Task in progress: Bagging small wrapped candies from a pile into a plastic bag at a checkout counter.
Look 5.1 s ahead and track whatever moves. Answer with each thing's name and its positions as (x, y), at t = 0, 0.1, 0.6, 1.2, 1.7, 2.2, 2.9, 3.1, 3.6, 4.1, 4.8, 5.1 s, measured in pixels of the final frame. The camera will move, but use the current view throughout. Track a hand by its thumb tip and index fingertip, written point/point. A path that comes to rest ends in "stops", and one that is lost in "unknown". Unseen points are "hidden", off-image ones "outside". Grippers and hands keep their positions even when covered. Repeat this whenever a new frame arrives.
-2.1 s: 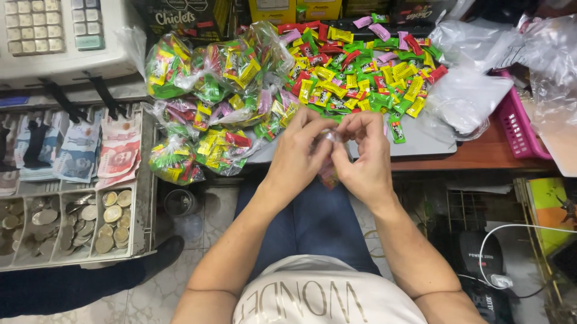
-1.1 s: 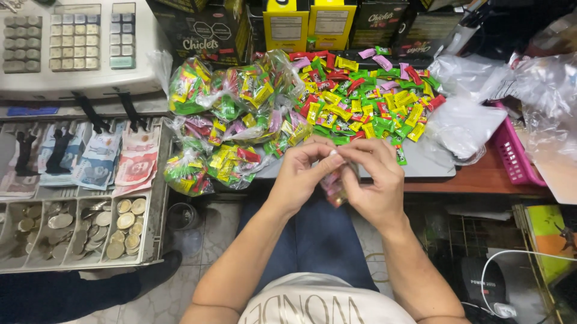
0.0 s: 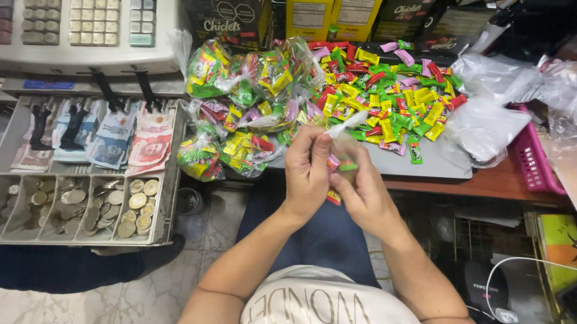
knotted clear bag of candies: (338, 167) (336, 165) (230, 53) (231, 61) (223, 60) stops
open clear plastic bag: hidden hidden hidden hidden hidden (486, 122) (486, 122) (487, 122) (485, 122) (458, 172) (378, 145) (377, 144)
left hand: (324, 135)/(333, 145) (317, 136)/(326, 147) (206, 56)/(206, 32) (227, 79)/(226, 46) (374, 137)/(391, 130) (453, 168)/(467, 158) (454, 167)/(464, 145) (455, 167)/(466, 142) (460, 168)/(465, 144) (406, 128)/(421, 116) (330, 132)/(334, 115) (318, 131)/(320, 110)
right hand: (330, 170)/(336, 145) (325, 172)/(332, 156) (244, 75)/(245, 39) (266, 96)/(258, 63) (407, 140)/(408, 131) (477, 149)/(482, 137) (479, 141)/(475, 140) (474, 142)/(476, 141) (478, 143)/(486, 149) (492, 137)/(513, 148) (433, 135)/(454, 122) (440, 136)/(469, 125)

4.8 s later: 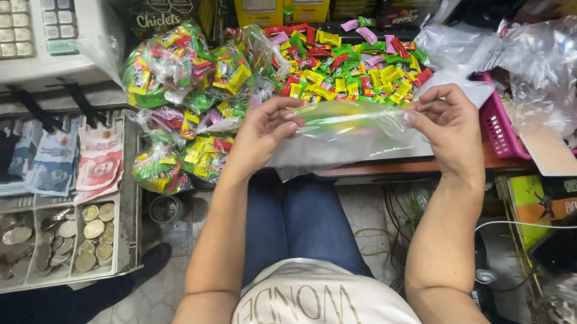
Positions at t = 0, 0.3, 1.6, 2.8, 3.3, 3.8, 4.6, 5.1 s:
open clear plastic bag: (350, 133) (349, 131) (341, 138) (344, 126) (324, 95) (335, 92) (352, 51) (349, 41)
left hand: (298, 125)/(301, 106) (286, 124)/(285, 102) (326, 130)/(321, 119) (320, 139)/(319, 133) (299, 110)/(328, 106) (319, 94)/(334, 74) (352, 59)/(363, 30) (323, 36)/(350, 41)
right hand: (404, 116)/(423, 100) (411, 116)/(439, 101) (353, 148)/(355, 144) (353, 126)/(371, 132) (356, 124)/(381, 95) (388, 77)/(407, 58) (359, 77)/(343, 62) (392, 30)/(383, 15)

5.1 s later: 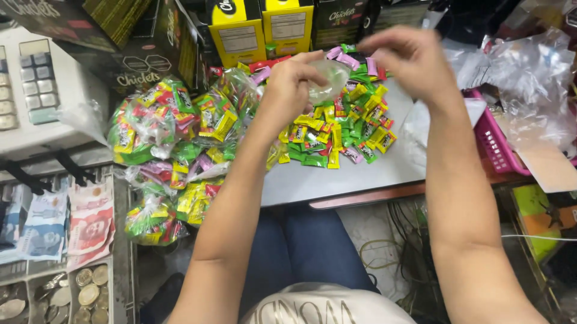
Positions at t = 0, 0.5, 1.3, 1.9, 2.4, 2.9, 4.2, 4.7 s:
open clear plastic bag: (328, 81) (335, 78) (318, 79) (327, 77) (332, 81) (330, 77) (319, 85) (313, 81)
green wrapped candy: hidden hidden hidden hidden (399, 54) (322, 78) hidden hidden
left hand: (302, 79)/(329, 82) (317, 81)/(331, 67) (323, 90)/(327, 55) (327, 95)/(327, 55) (335, 93)/(334, 59) (329, 92)/(331, 53) (308, 89)/(322, 62) (306, 86)/(312, 53)
right hand: (370, 65)/(360, 51) (381, 98)/(373, 75) (334, 76)/(330, 70) (423, 100)/(410, 87) (405, 56)/(415, 45) (367, 74)/(366, 65) (344, 77)/(328, 67) (391, 113)/(391, 103)

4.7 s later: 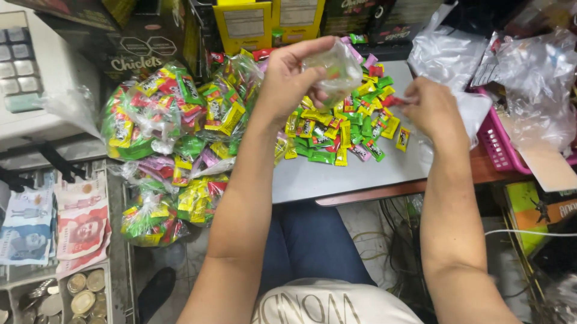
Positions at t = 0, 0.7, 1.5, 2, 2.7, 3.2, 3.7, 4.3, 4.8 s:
open clear plastic bag: (334, 72) (342, 73) (340, 73) (340, 84) (343, 69) (345, 77) (348, 69) (348, 73) (343, 67)
yellow wrapped candy: (390, 127) (390, 127) (390, 127) (391, 124) (391, 120) (387, 62) hidden hidden hidden
left hand: (326, 77)/(335, 42) (335, 81)/(347, 43) (334, 82)/(343, 41) (343, 87)/(351, 51) (338, 82)/(344, 39) (344, 88)/(352, 48) (344, 82)/(348, 37) (345, 83)/(348, 39) (340, 78)/(343, 37)
right hand: (404, 109)/(404, 98) (393, 139)/(399, 117) (415, 136)/(407, 129) (349, 77)/(342, 75) (387, 132)/(396, 117) (391, 64)/(409, 55) (374, 130)/(386, 115) (362, 52)/(374, 55) (359, 154)/(366, 142)

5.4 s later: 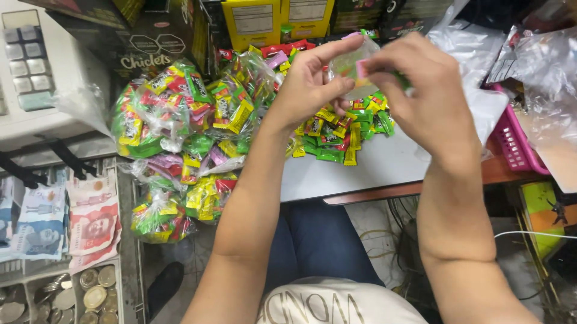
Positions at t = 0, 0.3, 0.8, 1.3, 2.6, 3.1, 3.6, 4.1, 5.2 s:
open clear plastic bag: (354, 68) (349, 73) (346, 59) (347, 62) (345, 59) (347, 62) (347, 60) (350, 62) (342, 57)
green wrapped candy: (402, 81) (363, 50) hidden hidden hidden hidden hidden hidden hidden
pink wrapped candy: hidden hidden hidden (354, 44) (338, 65) (340, 66) hidden hidden hidden
green wrapped candy: hidden hidden hidden hidden hidden hidden (388, 94) (412, 53) hidden
left hand: (356, 82)/(359, 40) (353, 79)/(353, 35) (344, 74)/(342, 28) (347, 75)/(343, 28) (345, 76)/(344, 29) (348, 77)/(348, 31) (348, 77)/(347, 30) (349, 78)/(349, 32) (344, 72)/(339, 22)
right hand: (378, 73)/(368, 61) (365, 57)/(355, 16) (373, 69)/(369, 70) (369, 36)/(362, 25) (373, 86)/(378, 65) (408, 42)/(400, 28) (382, 108)/(395, 93) (415, 49)/(433, 44) (386, 29)/(393, 9)

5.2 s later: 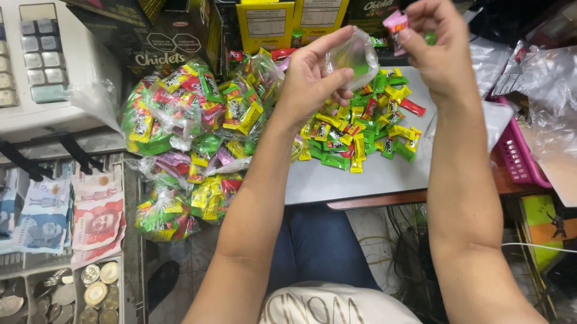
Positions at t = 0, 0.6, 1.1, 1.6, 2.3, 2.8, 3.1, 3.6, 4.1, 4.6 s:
pink wrapped candy: (397, 30) (346, 61) hidden hidden hidden hidden hidden hidden hidden hidden
green and yellow wrapped candies: hidden hidden hidden hidden hidden (395, 76) (393, 75) (392, 25) hidden hidden
right hand: (396, 36)/(404, 17) (353, 43)/(352, 30) (373, 23)/(373, 17) (362, 53)/(358, 41) (381, 29)/(383, 16) (397, 52)/(388, 36) (406, 83)/(388, 67) (386, 50)/(389, 27) (378, 53)/(366, 33) (419, 112)/(414, 96)

